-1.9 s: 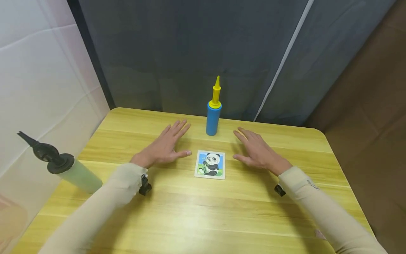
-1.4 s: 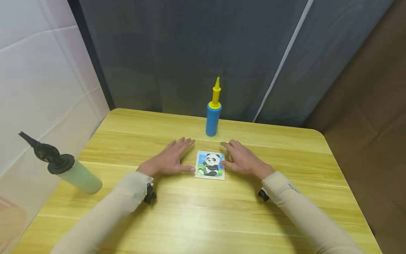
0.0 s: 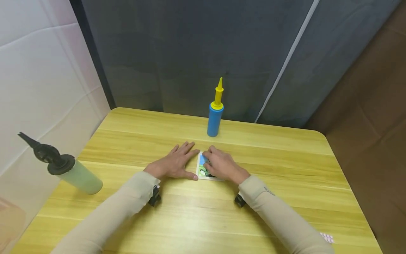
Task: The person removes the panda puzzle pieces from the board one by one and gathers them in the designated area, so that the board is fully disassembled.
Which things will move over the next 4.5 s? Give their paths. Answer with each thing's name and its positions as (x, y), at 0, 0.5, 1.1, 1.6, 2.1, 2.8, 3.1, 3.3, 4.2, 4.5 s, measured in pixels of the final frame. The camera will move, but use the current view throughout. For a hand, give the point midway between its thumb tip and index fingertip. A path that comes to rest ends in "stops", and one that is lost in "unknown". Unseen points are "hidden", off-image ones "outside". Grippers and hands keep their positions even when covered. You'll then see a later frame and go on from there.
blue sky corner puzzle piece: (202, 158) (202, 158) (203, 158) (203, 157) (201, 159) (226, 148) (232, 146) stops
right hand: (195, 158) (192, 158) (191, 158) (192, 158) (192, 155) (218, 145) (224, 144) stops

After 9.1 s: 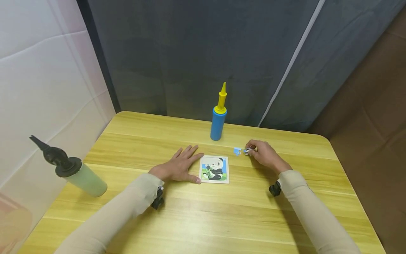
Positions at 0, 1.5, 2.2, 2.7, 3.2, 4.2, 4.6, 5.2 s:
panda ear and sky corner puzzle piece: (223, 162) (223, 162) (223, 162) (222, 162) (222, 162) (222, 159) (234, 156) (252, 152)
right hand: (237, 150) (224, 150) (210, 164) (210, 164) (210, 165) (212, 158) (223, 155) (243, 149)

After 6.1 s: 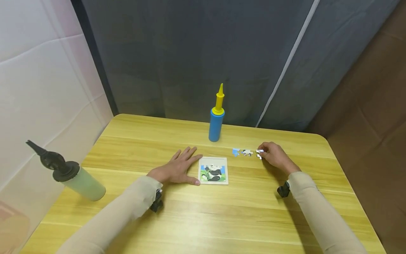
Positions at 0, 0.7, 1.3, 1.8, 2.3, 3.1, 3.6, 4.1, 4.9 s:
sky and bamboo leaf puzzle piece: (205, 169) (205, 169) (205, 169) (205, 169) (205, 169) (205, 168) (205, 169) (204, 166) (232, 160)
right hand: (249, 151) (247, 147) (224, 152) (203, 164) (198, 169) (199, 169) (197, 171) (198, 168) (223, 159)

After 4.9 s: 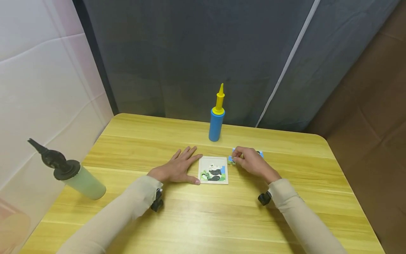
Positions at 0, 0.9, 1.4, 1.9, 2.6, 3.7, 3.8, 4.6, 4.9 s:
black and white panda chest puzzle piece: (213, 170) (213, 170) (213, 170) (213, 170) (213, 169) (213, 168) (213, 167) (239, 160) (246, 162)
right hand: (223, 159) (226, 156) (213, 160) (202, 169) (203, 170) (202, 164) (203, 163) (230, 155) (237, 156)

